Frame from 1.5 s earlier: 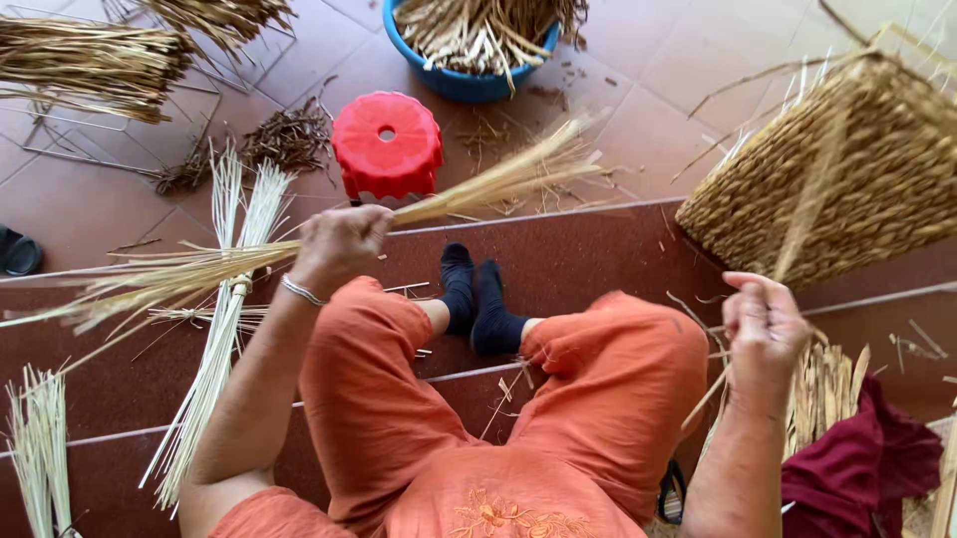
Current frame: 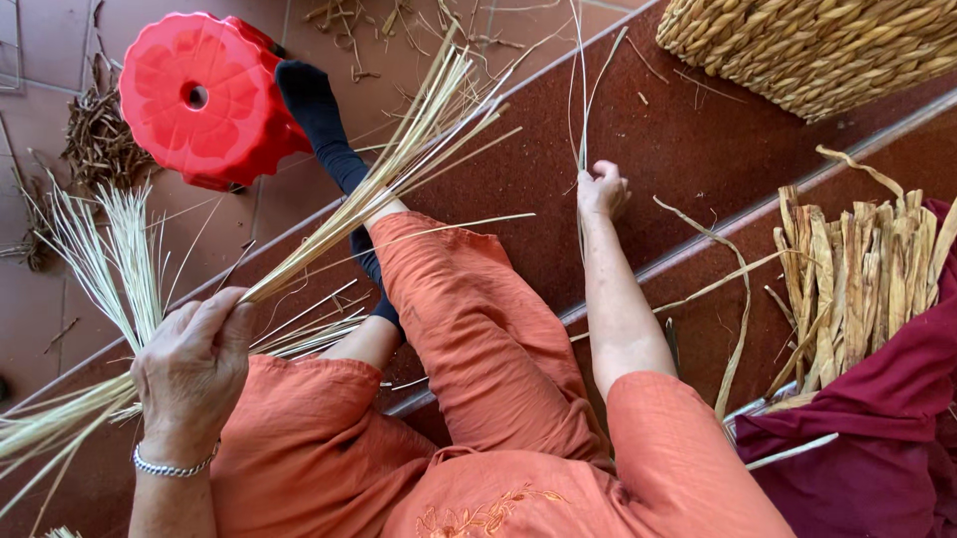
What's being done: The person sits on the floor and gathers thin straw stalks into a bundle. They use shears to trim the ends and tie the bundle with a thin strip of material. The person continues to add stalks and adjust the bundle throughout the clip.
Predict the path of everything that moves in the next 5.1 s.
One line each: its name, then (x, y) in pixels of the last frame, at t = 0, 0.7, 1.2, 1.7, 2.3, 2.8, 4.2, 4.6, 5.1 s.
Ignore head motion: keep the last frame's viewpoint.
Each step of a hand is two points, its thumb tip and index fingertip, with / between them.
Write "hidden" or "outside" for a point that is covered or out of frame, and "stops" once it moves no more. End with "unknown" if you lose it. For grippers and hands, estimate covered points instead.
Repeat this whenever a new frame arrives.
bundle of tan straw stalks: (247, 299) (130, 335) (229, 217) (227, 214) (253, 223) (265, 191) (372, 122) (328, 125) (245, 127)
few thin pale straw strands: (582, 149) (550, 167) stops
left hand: (246, 306)/(240, 296) (268, 345)/(227, 319) (300, 307)/(294, 272) (326, 314)/(340, 301) (340, 307)/(351, 304) (336, 304)/(343, 306) (402, 293)/(413, 287) (384, 270)/(387, 268) (328, 233)/(316, 218)
right hand: (581, 159)/(603, 149) (431, 331)/(412, 316) (365, 325)/(374, 317) (351, 324)/(357, 314) (330, 300)/(327, 292) (388, 131)/(388, 88) (398, 165)/(403, 113) (267, 187)/(260, 191) (173, 240)/(158, 213)

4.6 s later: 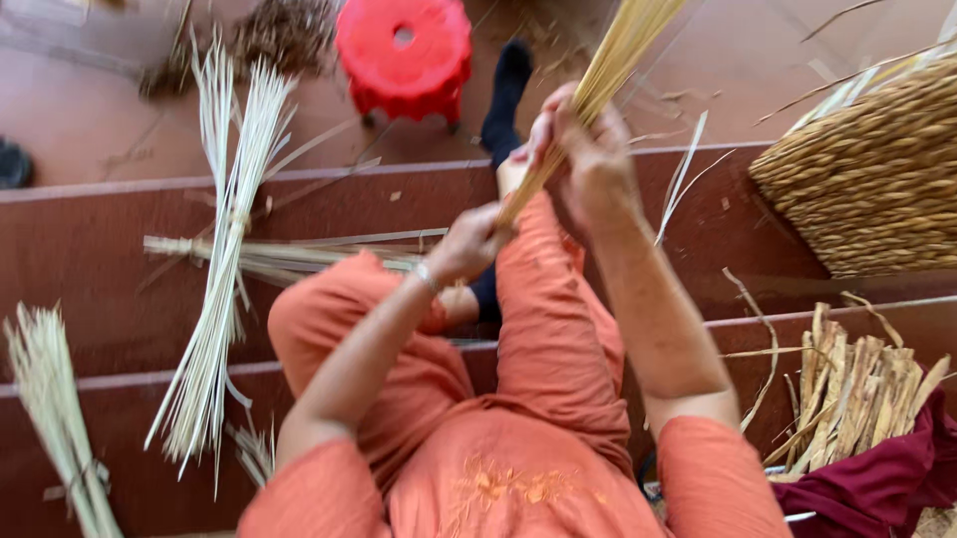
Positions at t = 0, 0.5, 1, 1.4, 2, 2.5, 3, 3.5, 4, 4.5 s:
bundle of tan straw stalks: (588, 97) (510, 71) (498, 81) (602, 74) (535, 181) (586, 188) (597, 203) (574, 168) (575, 169) (580, 182)
left hand: (513, 230)/(514, 229) (476, 183)/(473, 168) (466, 189)/(456, 182) (441, 217)/(442, 215) (334, 230)/(324, 218) (470, 236)/(476, 236) (458, 249)/(461, 261) (453, 241)/(461, 247) (450, 245)/(456, 251) (452, 251)/(457, 257)
right hand: (568, 105)/(552, 107) (448, 110)/(446, 88) (443, 124)/(437, 123) (593, 52)/(576, 55) (557, 164)/(540, 178) (509, 209)/(502, 205) (625, 209)/(623, 199) (623, 219)/(630, 214) (625, 221)/(625, 213) (609, 225)/(629, 206)

